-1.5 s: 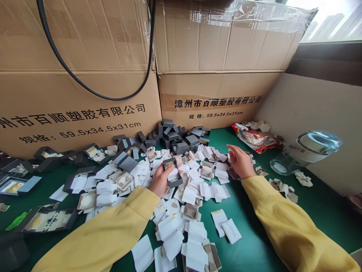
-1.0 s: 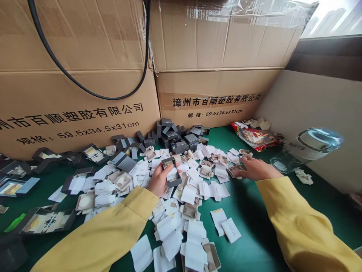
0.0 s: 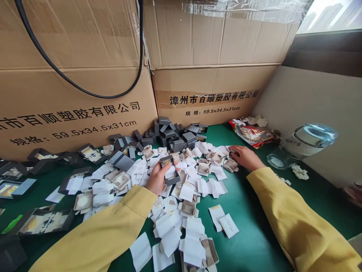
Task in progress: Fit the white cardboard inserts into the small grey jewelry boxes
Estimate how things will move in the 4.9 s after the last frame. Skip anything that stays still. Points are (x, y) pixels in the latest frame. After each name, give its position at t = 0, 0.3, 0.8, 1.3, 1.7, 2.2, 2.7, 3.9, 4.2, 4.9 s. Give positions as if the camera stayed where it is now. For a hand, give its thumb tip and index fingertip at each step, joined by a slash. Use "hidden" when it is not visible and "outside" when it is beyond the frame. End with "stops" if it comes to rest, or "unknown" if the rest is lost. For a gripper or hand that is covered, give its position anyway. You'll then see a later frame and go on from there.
small grey hinged jewelry box: (169, 169) (169, 169) (173, 168) (174, 165) (178, 166) (177, 166) (177, 166) (176, 168) (177, 170) (179, 168)
folded white cardboard insert: hidden hidden (218, 143) (184, 156) (183, 159) (187, 157) (186, 156) (178, 169) (179, 170) (181, 172)
left hand: (172, 163)/(172, 160) (172, 163)/(172, 159) (167, 159)/(176, 157) (168, 160)/(174, 156) (171, 161)/(175, 159) (171, 161)/(176, 156) (171, 161)/(176, 156) (173, 162)/(176, 159) (175, 163)/(177, 160) (178, 171)/(182, 163)
right hand: (232, 153)/(228, 148) (231, 153)/(230, 148) (222, 144)/(217, 143) (188, 158)/(187, 151) (187, 159)/(185, 156) (189, 159)/(185, 155) (190, 158)/(187, 153) (186, 162)/(182, 164) (187, 161)/(184, 163) (186, 163)/(186, 161)

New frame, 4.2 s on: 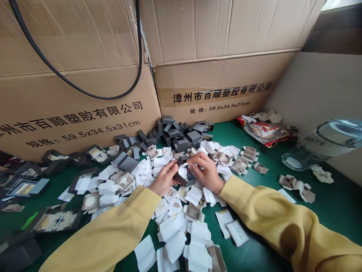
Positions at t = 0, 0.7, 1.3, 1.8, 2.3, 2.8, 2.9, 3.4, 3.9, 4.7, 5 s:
small grey hinged jewelry box: (182, 171) (183, 170) (164, 166) (164, 166) (163, 167) (166, 168) (165, 169) (171, 170) (166, 168) (167, 168) (169, 169)
white cardboard insert with flaps: hidden hidden hidden hidden (183, 151) (181, 153) (182, 152) (185, 155) (184, 156) (182, 161) (183, 160)
left hand: (179, 165)/(182, 161) (182, 172)/(186, 164) (165, 159)/(171, 156) (163, 159)/(171, 156) (163, 159)/(170, 156) (164, 158)/(169, 154) (163, 158)/(169, 155) (167, 160)/(174, 158) (165, 159)/(170, 157) (168, 159)/(175, 159) (169, 160)/(176, 159)
right hand: (192, 163)/(188, 164) (190, 165)/(190, 163) (195, 160)/(189, 160) (182, 165)/(183, 159) (191, 149)/(189, 151) (189, 150)/(189, 149) (189, 150)/(190, 149) (191, 154)/(193, 151) (192, 155)/(193, 149) (184, 167)/(182, 157) (185, 167)/(183, 155)

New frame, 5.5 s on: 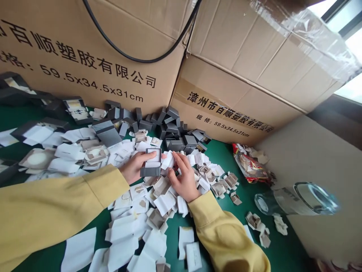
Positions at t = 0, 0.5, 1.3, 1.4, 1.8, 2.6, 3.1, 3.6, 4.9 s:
small grey hinged jewelry box: (152, 162) (152, 168) (150, 165) (152, 166) (158, 179) (153, 171) (149, 168) (154, 168) (158, 164)
white cardboard insert with flaps: (168, 160) (170, 161) (168, 154) (169, 151) (176, 152) (172, 156) (168, 163) (170, 159) (179, 155)
left hand: (158, 154)/(166, 154) (159, 156)/(168, 158) (155, 153)/(163, 150) (156, 157)/(164, 152) (164, 175)/(174, 166) (160, 160)/(167, 159) (157, 153)/(162, 154) (160, 155)/(165, 155) (158, 160)/(160, 154)
right hand: (170, 169)/(172, 152) (171, 167)/(171, 154) (180, 162)/(178, 158) (182, 159)/(175, 162) (177, 160)/(173, 163) (169, 169)/(171, 164) (165, 171)/(169, 159) (167, 169)/(170, 153) (176, 163)/(180, 152)

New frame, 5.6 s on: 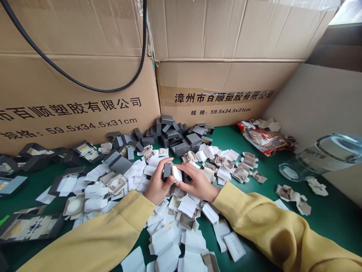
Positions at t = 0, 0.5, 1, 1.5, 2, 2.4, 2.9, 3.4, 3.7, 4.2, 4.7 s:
small grey hinged jewelry box: (172, 173) (171, 172) (166, 171) (164, 170) (164, 170) (164, 169) (165, 170) (170, 173) (170, 173) (169, 172) (170, 171)
white cardboard insert with flaps: (176, 174) (176, 172) (171, 174) (169, 173) (169, 172) (169, 173) (171, 170) (177, 174) (178, 175) (179, 178) (179, 180)
left hand: (173, 178)/(171, 160) (172, 176)/(169, 162) (170, 171)/(169, 164) (167, 165)/(166, 162) (165, 165)/(166, 161) (165, 165)/(167, 161) (172, 168)/(166, 161) (177, 174)/(172, 165) (178, 177)/(173, 166) stops
right hand: (177, 183)/(174, 168) (178, 182)/(175, 166) (177, 182)/(173, 177) (177, 183)/(172, 177) (176, 185)/(173, 177) (175, 186)/(174, 176) (175, 184)/(175, 177) (175, 186)/(174, 172) (175, 185)/(174, 172) (174, 185)/(172, 178) (174, 185)/(173, 181)

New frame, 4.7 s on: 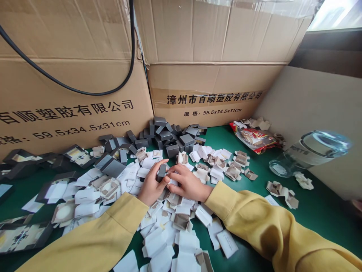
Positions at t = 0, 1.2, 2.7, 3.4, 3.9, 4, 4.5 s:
left hand: (169, 178)/(167, 161) (167, 175)/(167, 164) (165, 171)/(165, 160) stops
right hand: (168, 186)/(166, 182) (168, 191)/(165, 186) (172, 180)/(167, 175) (174, 184)/(169, 185) (173, 183)/(168, 185) (173, 182)/(168, 182) (174, 180)/(170, 180)

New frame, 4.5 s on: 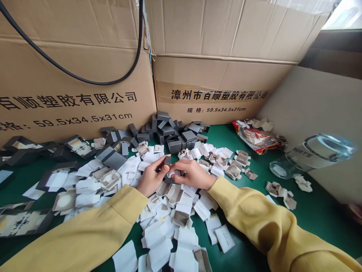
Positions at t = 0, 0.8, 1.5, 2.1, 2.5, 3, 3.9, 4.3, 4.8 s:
white cardboard insert with flaps: (174, 173) (173, 174) (169, 172) (165, 169) (165, 168) (166, 166) (164, 166) (163, 167) (167, 160)
left hand: (168, 165)/(169, 156) (169, 167)/(169, 157) (169, 168)/(169, 157) (162, 161)/(163, 158) (158, 160)/(161, 157) (156, 160)/(159, 156) (156, 161)/(160, 154) (152, 159)/(160, 150) (168, 163)/(171, 160)
right hand: (175, 175)/(171, 174) (173, 177)/(170, 178) (172, 179)/(171, 180) (169, 183)/(164, 174) (169, 182)/(167, 171) (170, 182)/(169, 167) (169, 180)/(164, 172) (173, 176)/(168, 171) (174, 170)/(170, 164)

